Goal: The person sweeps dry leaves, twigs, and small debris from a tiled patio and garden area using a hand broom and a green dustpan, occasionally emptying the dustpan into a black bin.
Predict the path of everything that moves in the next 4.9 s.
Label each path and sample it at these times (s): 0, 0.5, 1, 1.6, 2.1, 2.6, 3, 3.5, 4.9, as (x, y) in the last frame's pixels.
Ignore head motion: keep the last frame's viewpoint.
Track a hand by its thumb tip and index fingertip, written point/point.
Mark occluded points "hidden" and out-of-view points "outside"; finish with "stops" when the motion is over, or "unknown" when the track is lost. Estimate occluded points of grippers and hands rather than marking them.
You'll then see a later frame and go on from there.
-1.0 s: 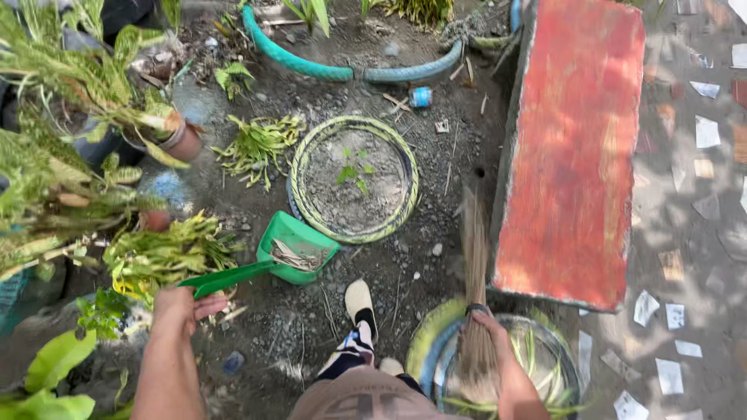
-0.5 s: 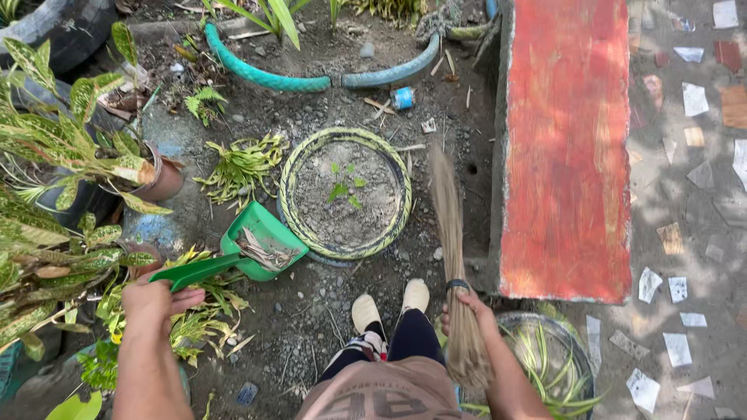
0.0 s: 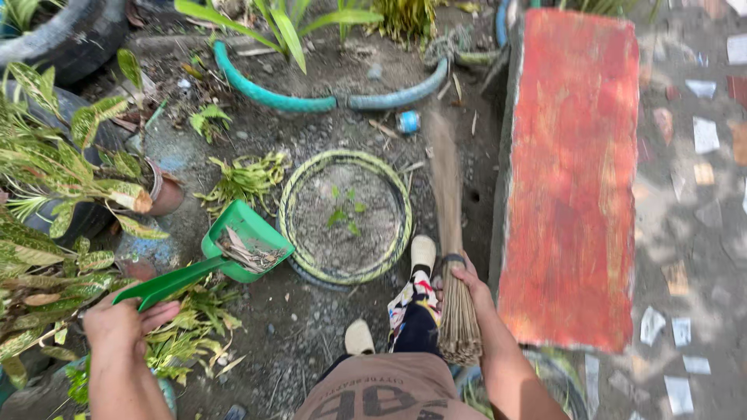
green dustpan: (237, 247) (263, 144) (329, 97) (296, 115) (224, 206) (248, 255) (242, 211) (262, 159) (312, 66)
stick hand broom: (452, 245) (469, 199) (470, 155) (407, 161) (493, 213) (458, 222) (458, 181) (485, 130) (500, 37)
small blue plastic cup: (407, 121) (407, 121) (407, 121) (337, 99) (362, 120) (365, 135) (361, 122) (266, 72) (256, 138)
left hand: (134, 298)/(144, 288) (192, 217)/(200, 212) (259, 158)/(261, 152) (242, 194)/(240, 185) (183, 305)/(179, 294) (182, 336)/(185, 326) (201, 305)/(195, 295) (252, 231)/(240, 227) (280, 128)/(271, 123)
right hand: (458, 269)/(456, 256) (492, 225)/(484, 210) (470, 166)/(474, 153) (420, 171)/(413, 171) (514, 236)/(501, 210) (474, 238)/(466, 224) (451, 182)/(450, 192) (491, 138)/(493, 152) (509, 42)/(505, 56)

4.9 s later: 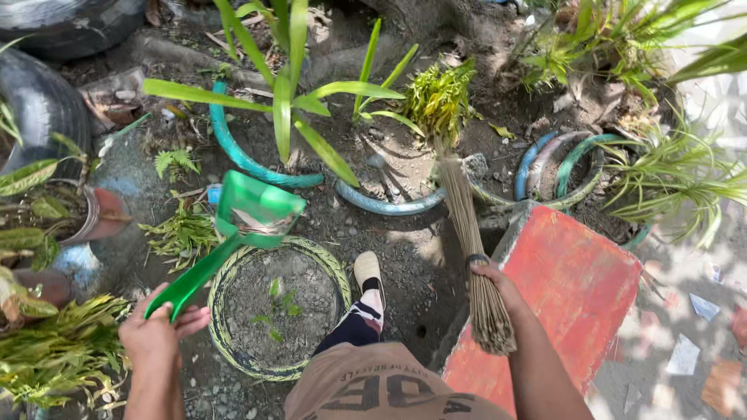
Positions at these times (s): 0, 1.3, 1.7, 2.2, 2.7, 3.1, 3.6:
green dustpan: (251, 217) (357, 125) (358, 126) (333, 171) (324, 189) (319, 194) (321, 197)
stick hand broom: (473, 251) (512, 180) (525, 161) (524, 172) (485, 202) (434, 231) (435, 188)
left hand: (165, 305)/(165, 285) (315, 183)/(311, 171) (299, 202)/(296, 191) (259, 247)/(259, 235) (273, 261)/(272, 248) (283, 241)/(283, 225) (283, 245)/(284, 224)
right hand: (475, 269)/(472, 268) (522, 198)/(524, 180) (535, 179)/(523, 168) (534, 185)/(527, 178) (505, 210)/(491, 198) (454, 238)/(444, 233) (444, 208)/(440, 212)

